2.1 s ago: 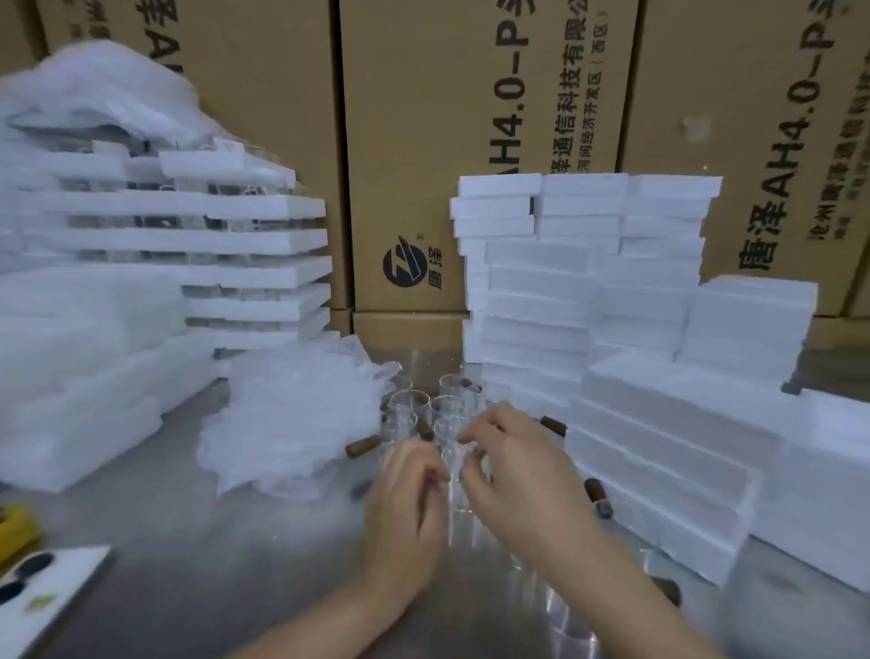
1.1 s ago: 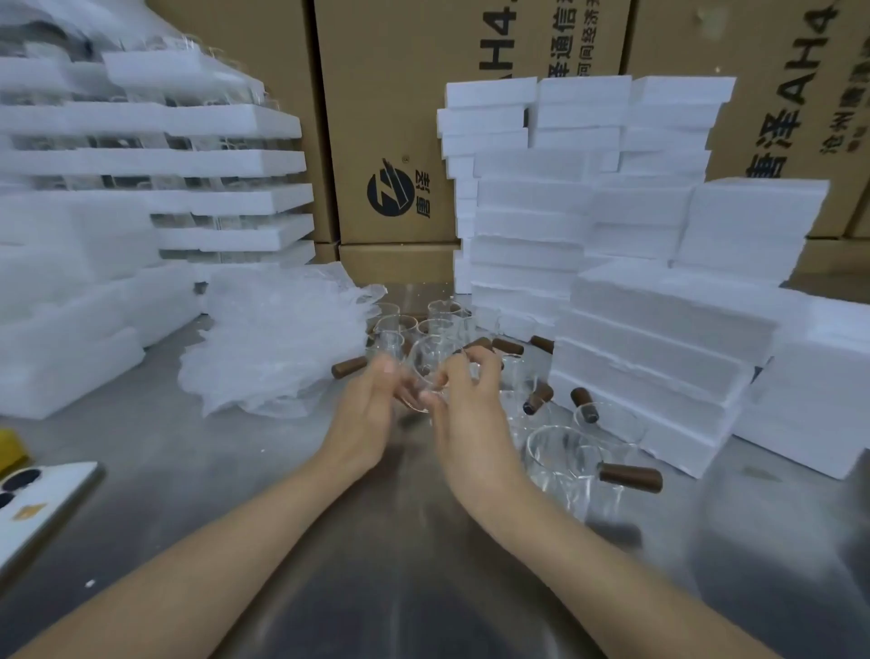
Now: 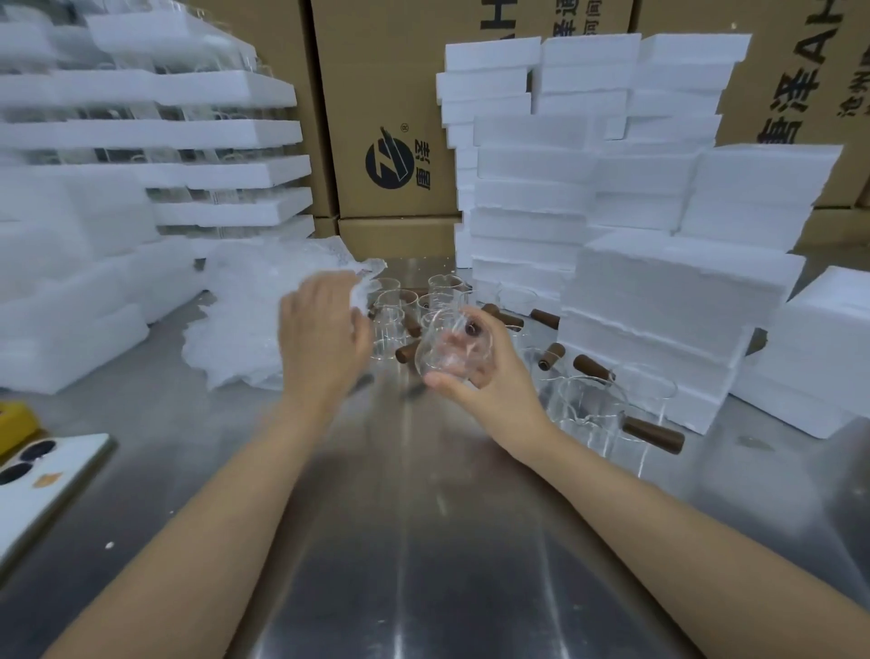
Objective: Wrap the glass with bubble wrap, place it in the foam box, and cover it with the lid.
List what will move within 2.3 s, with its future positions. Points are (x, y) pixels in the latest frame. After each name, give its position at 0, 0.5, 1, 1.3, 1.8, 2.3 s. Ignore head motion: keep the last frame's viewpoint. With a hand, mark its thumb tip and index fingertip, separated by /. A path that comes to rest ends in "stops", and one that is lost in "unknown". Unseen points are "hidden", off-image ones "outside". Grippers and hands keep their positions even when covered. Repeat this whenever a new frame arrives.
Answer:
glass cup with wooden handle: (453, 348) (451, 360) (446, 359) (458, 350) (498, 306) (484, 325)
bubble wrap sheet: (279, 299) (300, 273) (296, 279) (380, 299) (381, 319) (391, 315)
left hand: (357, 305)/(357, 282) (304, 316)/(307, 311) (307, 301)/(301, 333) (357, 253)/(352, 301) (329, 261)/(368, 277) (372, 303)/(380, 283)
right hand: (423, 373)/(460, 306) (472, 321)/(421, 354) (471, 325)/(428, 340) (468, 331)/(459, 331) (500, 292)/(492, 294) (497, 286)/(454, 303)

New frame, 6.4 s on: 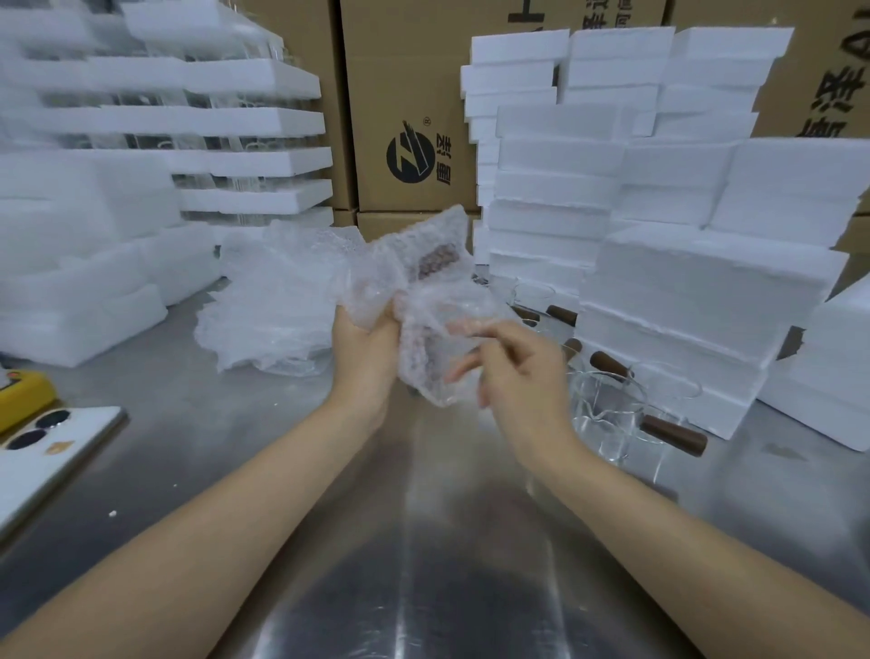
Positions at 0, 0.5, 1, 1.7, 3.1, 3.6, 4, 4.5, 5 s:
glass cup with wooden handle: (442, 326) (463, 324) (486, 326) (479, 334) (471, 326) (458, 344) (464, 340) (444, 356) (452, 350)
bubble wrap sheet: (424, 306) (456, 334) (498, 324) (492, 331) (465, 320) (446, 343) (451, 336) (444, 356) (452, 349)
right hand: (486, 348)/(455, 347) (450, 347)/(445, 322) (502, 337)/(483, 333) (489, 350)/(473, 352) (452, 340)/(470, 299) (475, 327)/(439, 336) (475, 324)/(458, 314) (438, 351)/(444, 327) (452, 348)/(466, 323)

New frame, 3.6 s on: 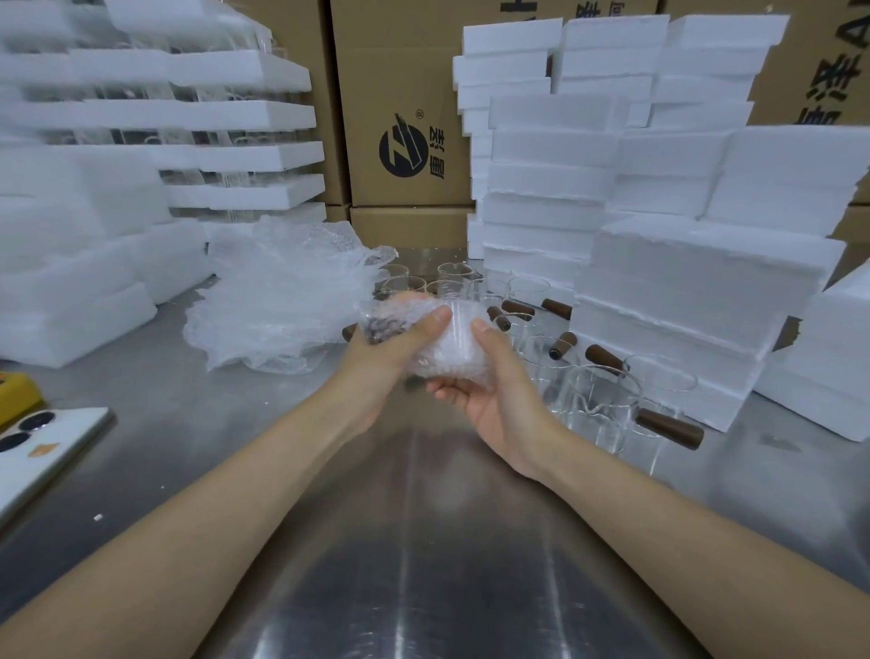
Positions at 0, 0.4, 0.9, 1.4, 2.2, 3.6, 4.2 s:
glass cup with wooden handle: (451, 340) (458, 335) (438, 352) (446, 346) (447, 369) (460, 346) (481, 340)
bubble wrap sheet: (439, 338) (444, 331) (438, 352) (446, 344) (447, 369) (456, 351) (475, 341)
left hand: (451, 312)/(449, 307) (404, 274)/(416, 275) (388, 337)/(387, 318) (471, 402)/(448, 333) (466, 361)/(431, 367) (449, 361)/(453, 308) (440, 304)/(462, 283)
right hand: (469, 323)/(432, 332) (469, 319)/(451, 309) (431, 347)/(437, 323) (445, 344)/(460, 318) (473, 329)/(437, 333) (460, 345)/(472, 295) (458, 348)/(455, 309)

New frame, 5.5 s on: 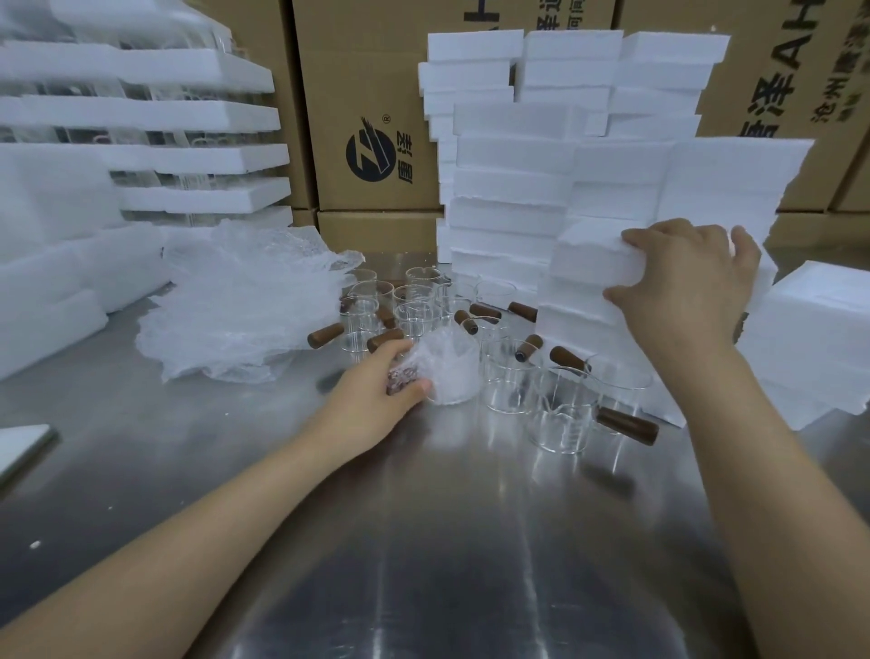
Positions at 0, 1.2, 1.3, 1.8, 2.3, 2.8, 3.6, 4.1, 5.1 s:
glass cup with wooden handle: (446, 367) (432, 347) (428, 320) (431, 352) (426, 360) (435, 363) (435, 363) hidden hidden
bubble wrap sheet: (439, 365) (426, 347) (419, 318) (419, 351) (417, 360) (423, 364) (423, 364) hidden hidden
white foam box base: (652, 258) (345, 494) (346, 443) (397, 405) (400, 404) (401, 403) (402, 411) (402, 411) (412, 410)
white foam box lid: (639, 307) (639, 307) (639, 307) (639, 307) (639, 307) (623, 295) (405, 303) (391, 353) (400, 356)
left hand: (428, 378)/(416, 339) (280, 443)/(312, 422) (279, 426)/(302, 411) (330, 393)/(345, 384) (332, 381)/(335, 380) (334, 380)/(335, 381) (337, 290)/(352, 292) (330, 321)/(339, 346) (348, 422)/(356, 313)
right hand: (619, 285)/(636, 235) (442, 362)/(439, 348) (434, 341)/(442, 338) (440, 367)/(434, 347) (438, 337)/(428, 317) (605, 317)/(584, 265) (449, 285)/(477, 255) (439, 329)/(447, 333) (442, 368)/(451, 324)

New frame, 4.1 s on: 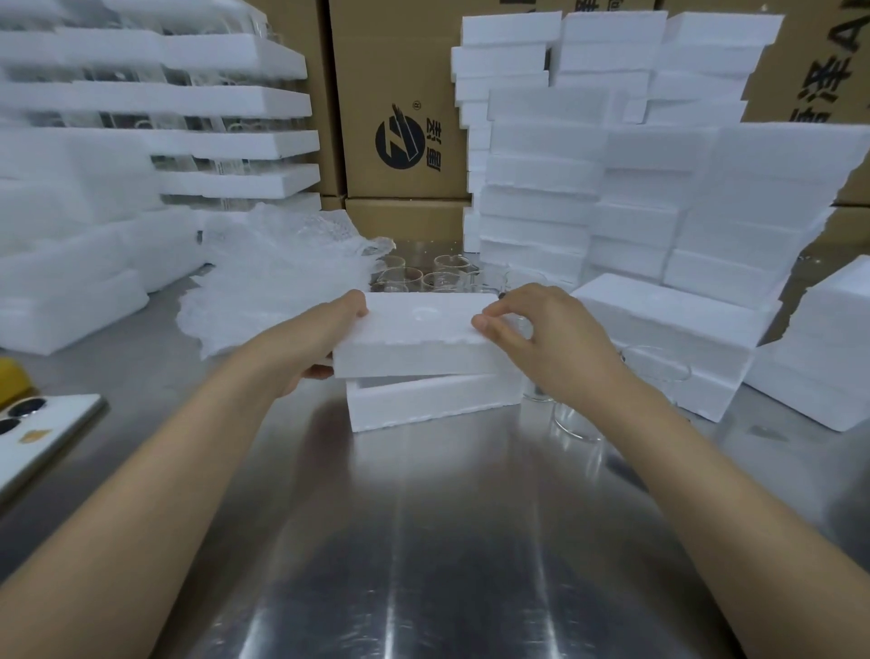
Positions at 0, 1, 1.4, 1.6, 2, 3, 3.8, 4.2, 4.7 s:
white foam box base: (435, 398) (443, 393) (389, 403) (303, 409) (280, 400) (421, 237) (437, 243) (440, 253) (443, 254)
white foam box lid: (428, 334) (435, 338) (380, 345) (290, 352) (267, 344) (419, 212) (434, 220) (437, 230) (441, 230)
left hand: (365, 304)/(372, 328) (380, 403)/(389, 297) (320, 415)/(321, 304) (210, 444)/(206, 320) (176, 421)/(184, 313) (404, 239)/(378, 196) (400, 239)/(407, 230) (418, 234)/(410, 223) (443, 243)/(440, 228)
right hand: (474, 314)/(480, 319) (474, 353)/(483, 310) (446, 360)/(450, 304) (429, 374)/(419, 339) (409, 398)/(398, 348) (402, 391)/(381, 353) (431, 375)/(405, 358) (416, 395)/(392, 392) (410, 396)/(397, 405)

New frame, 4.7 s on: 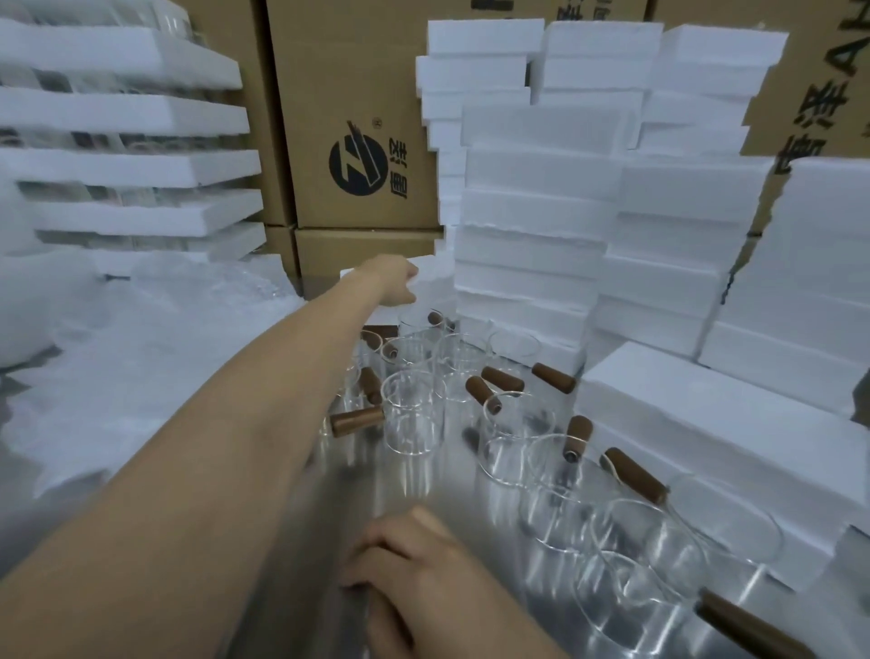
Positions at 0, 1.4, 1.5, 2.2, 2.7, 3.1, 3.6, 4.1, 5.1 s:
white foam box base: (411, 304) (365, 349) stops
white foam box lid: (408, 276) (358, 322) stops
glass cup with wooden handle: (413, 412) (413, 412) (413, 412) (413, 412) (421, 438) (421, 457) (418, 468) (414, 464) (439, 488)
bubble wrap sheet: hidden (180, 353) (180, 353) (180, 353) (180, 353) (199, 338) (225, 330) (260, 320) (325, 370)
left hand: (410, 293)/(407, 272) (344, 313)/(379, 293) (312, 378)/(348, 366) (378, 430)/(357, 418) (385, 460)/(381, 464) (202, 395)/(196, 366) (207, 387)/(186, 401) (204, 355)/(201, 371) (379, 449)/(395, 467)
right hand: (354, 585)/(334, 591) (393, 546)/(351, 551) (412, 524)/(372, 537) (442, 497)/(430, 468) (408, 487)/(450, 413) (402, 508)/(427, 453) (397, 524)/(428, 457) (389, 510)/(424, 460) (458, 445)/(478, 497)

